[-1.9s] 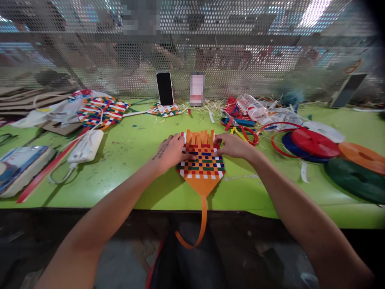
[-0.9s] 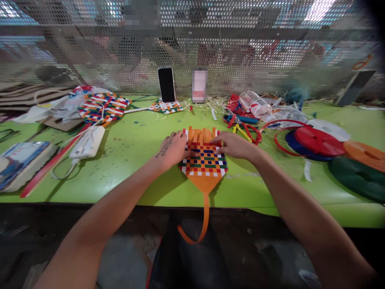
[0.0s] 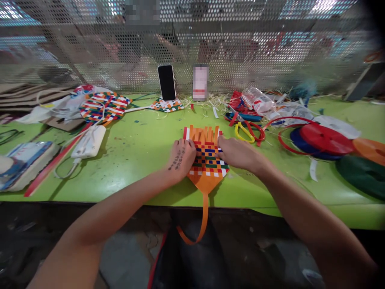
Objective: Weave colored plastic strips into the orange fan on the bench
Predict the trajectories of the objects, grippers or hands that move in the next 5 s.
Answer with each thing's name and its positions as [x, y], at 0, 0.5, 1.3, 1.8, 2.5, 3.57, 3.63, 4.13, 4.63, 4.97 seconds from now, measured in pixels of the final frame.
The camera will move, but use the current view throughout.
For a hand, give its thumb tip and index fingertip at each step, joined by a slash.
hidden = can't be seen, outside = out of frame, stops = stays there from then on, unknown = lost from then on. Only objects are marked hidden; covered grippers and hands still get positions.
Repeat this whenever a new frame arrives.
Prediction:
left hand: [194, 149]/[192, 145] [203, 151]/[199, 141] [205, 149]/[200, 143] [205, 152]/[202, 148] [205, 149]/[200, 140] [184, 128]/[183, 123] [183, 128]/[183, 123] unknown
right hand: [216, 154]/[216, 147] [222, 146]/[223, 139] [224, 153]/[220, 140] [219, 150]/[214, 147] [212, 148]/[214, 133] [241, 126]/[241, 126] [241, 126]/[241, 126] [242, 120]/[238, 122] [246, 117]/[246, 117] [238, 124]/[239, 124]

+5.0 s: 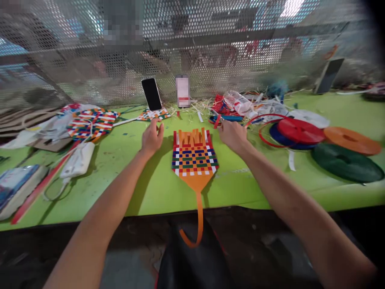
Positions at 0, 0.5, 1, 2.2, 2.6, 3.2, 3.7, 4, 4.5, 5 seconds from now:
blue plastic strip: hidden hidden hidden hidden hidden [244, 110] [204, 122] [201, 119] [198, 131] [208, 129]
left hand: [162, 124]/[160, 122] [172, 132]/[170, 127] [169, 131]/[169, 127] [168, 132]/[169, 129] [168, 131]/[169, 130] [167, 131]/[169, 130] [170, 130]/[172, 130] [170, 128]/[172, 130] [184, 135]/[184, 138] [183, 134]/[188, 133]
right hand: [220, 126]/[222, 125] [241, 131]/[243, 126] [233, 132]/[235, 127] [259, 127]/[262, 121] [258, 116]/[263, 101] [235, 110]/[237, 86] [211, 116]/[211, 105] [209, 120]/[210, 121] [204, 131]/[204, 132] [221, 134]/[229, 131]

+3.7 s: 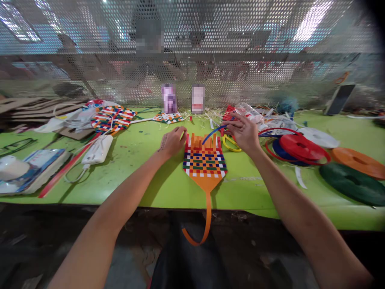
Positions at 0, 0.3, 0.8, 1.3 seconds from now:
blue plastic strip: [218, 129] [216, 125] [212, 136] [222, 136]
left hand: [185, 133]/[186, 133] [186, 131]/[186, 133] [200, 138]/[197, 141] [198, 137]/[202, 137]
right hand: [226, 124]/[227, 114] [224, 127]/[223, 128] [217, 137]/[216, 139] [231, 143]/[239, 141]

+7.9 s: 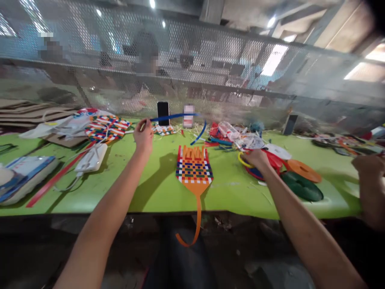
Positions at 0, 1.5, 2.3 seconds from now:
blue plastic strip: [174, 116] [206, 141] [245, 139]
left hand: [150, 117]/[147, 119] [180, 136]/[179, 137] [198, 145]/[202, 144]

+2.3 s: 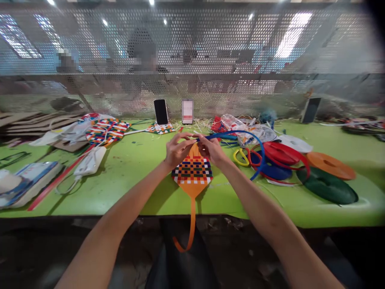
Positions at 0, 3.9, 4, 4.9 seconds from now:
blue plastic strip: [245, 133] [229, 170] [227, 177] [200, 139]
left hand: [193, 144]/[196, 142] [208, 170]/[209, 160] stops
right hand: [198, 135]/[194, 139] [211, 138]/[208, 143] [212, 138]/[209, 143] [208, 141]/[206, 145]

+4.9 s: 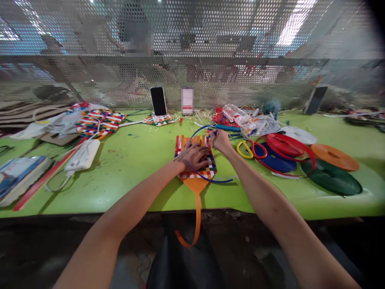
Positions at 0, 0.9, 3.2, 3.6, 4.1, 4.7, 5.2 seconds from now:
blue plastic strip: [202, 130] [201, 133] [227, 128] [224, 140] [230, 134] [233, 132] [233, 117]
right hand: [210, 132]/[208, 137] [210, 140]/[209, 141] [233, 114]/[233, 124] [222, 120]/[225, 124] [211, 144]/[213, 144] [210, 145]/[218, 144] [213, 147]/[214, 146]

